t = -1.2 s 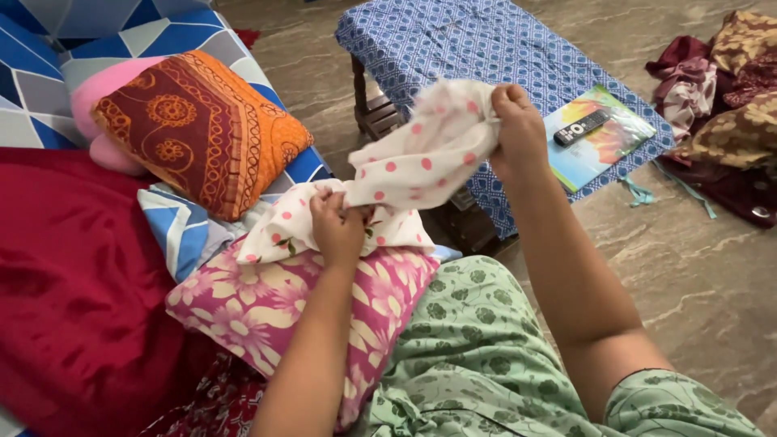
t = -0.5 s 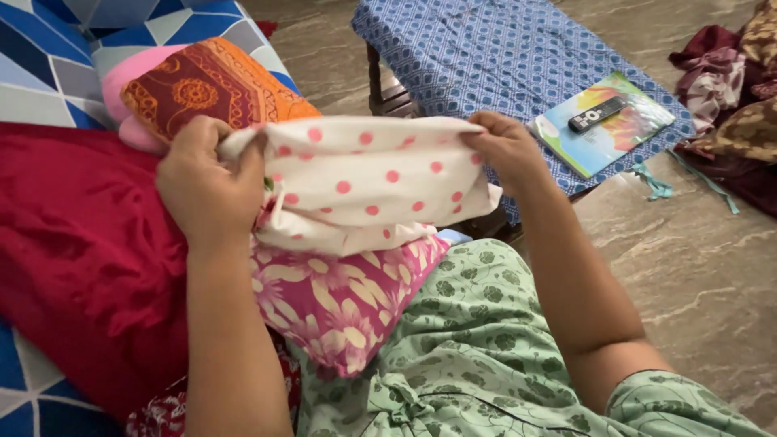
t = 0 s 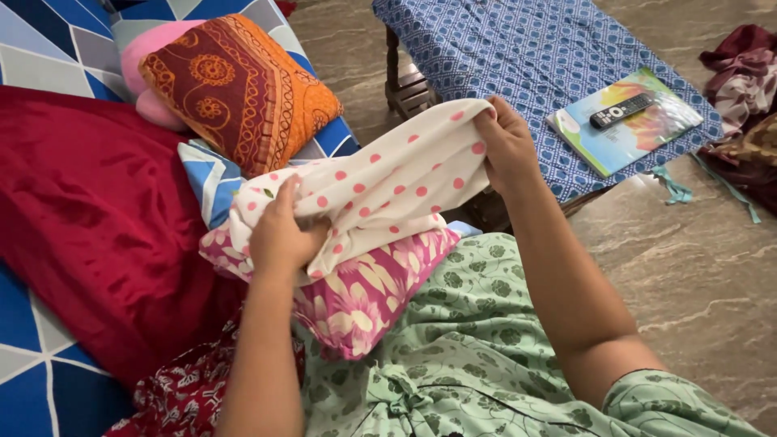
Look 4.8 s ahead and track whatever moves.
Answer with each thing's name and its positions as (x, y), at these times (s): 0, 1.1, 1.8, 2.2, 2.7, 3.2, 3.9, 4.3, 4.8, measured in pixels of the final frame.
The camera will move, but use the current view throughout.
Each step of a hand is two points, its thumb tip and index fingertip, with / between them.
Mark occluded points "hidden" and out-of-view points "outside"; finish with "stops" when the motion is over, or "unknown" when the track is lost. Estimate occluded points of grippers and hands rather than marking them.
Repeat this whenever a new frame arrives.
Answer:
white cloth with pink polka dots: (364, 188) (375, 218) (367, 220) (429, 197) (469, 127) (507, 154) (525, 152) (470, 208) (452, 209)
left hand: (327, 221)/(294, 175) (339, 217)/(359, 202) (337, 219)/(356, 207) (396, 221)/(382, 223) (348, 8)/(364, 1) (479, 54)/(477, 36) (461, 145)/(468, 140) (444, 163)/(458, 161) (426, 178)/(425, 174)
right hand: (479, 110)/(475, 117) (441, 172)/(432, 160) (426, 182)/(426, 181) (660, 21)/(660, 15) (740, 23)/(740, 12) (579, 67)/(574, 57) (669, 67)/(643, 78) (505, 163)/(505, 152) (501, 162)/(501, 163)

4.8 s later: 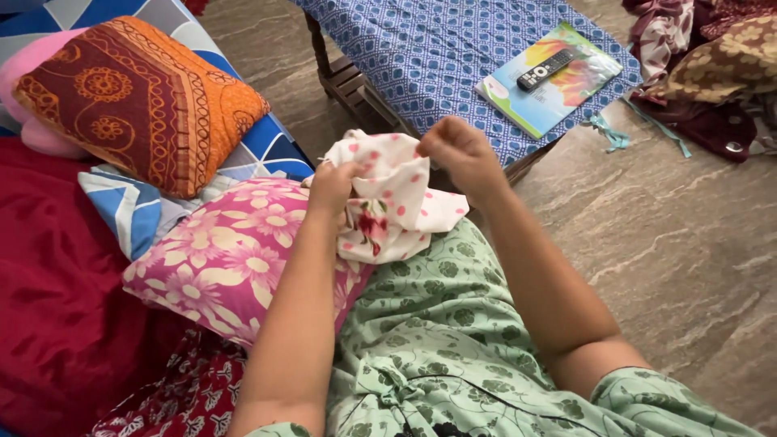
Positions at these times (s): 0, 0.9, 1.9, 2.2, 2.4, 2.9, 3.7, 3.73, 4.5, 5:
white cloth with pink polka dots: (388, 197) (395, 207) (460, 140) (567, 152) (552, 166) (594, 269) (492, 164) (486, 142) (462, 54) (462, 54)
pink floral cushion: (243, 255) (243, 255) (243, 255) (243, 255) (243, 255) (243, 255) (243, 255) (243, 255) (303, 252) (303, 248)
left hand: (359, 168)/(358, 164) (385, 164)/(396, 167) (492, 68)/(493, 64) (681, 35)/(694, 34) (619, 24)/(636, 19) (621, 215)/(621, 201) (533, 145)/(508, 112) (517, 139)/(493, 107) (289, 220)/(256, 207) (228, 283)/(218, 290)
right hand: (425, 142)/(426, 142) (409, 163)/(408, 149) (511, 170)/(495, 110) (521, 196)/(522, 163) (593, 188)/(589, 169) (631, 275)/(624, 263) (525, 143)/(532, 105) (520, 127)/(527, 92) (350, 187)/(357, 193) (355, 181)/(349, 183)

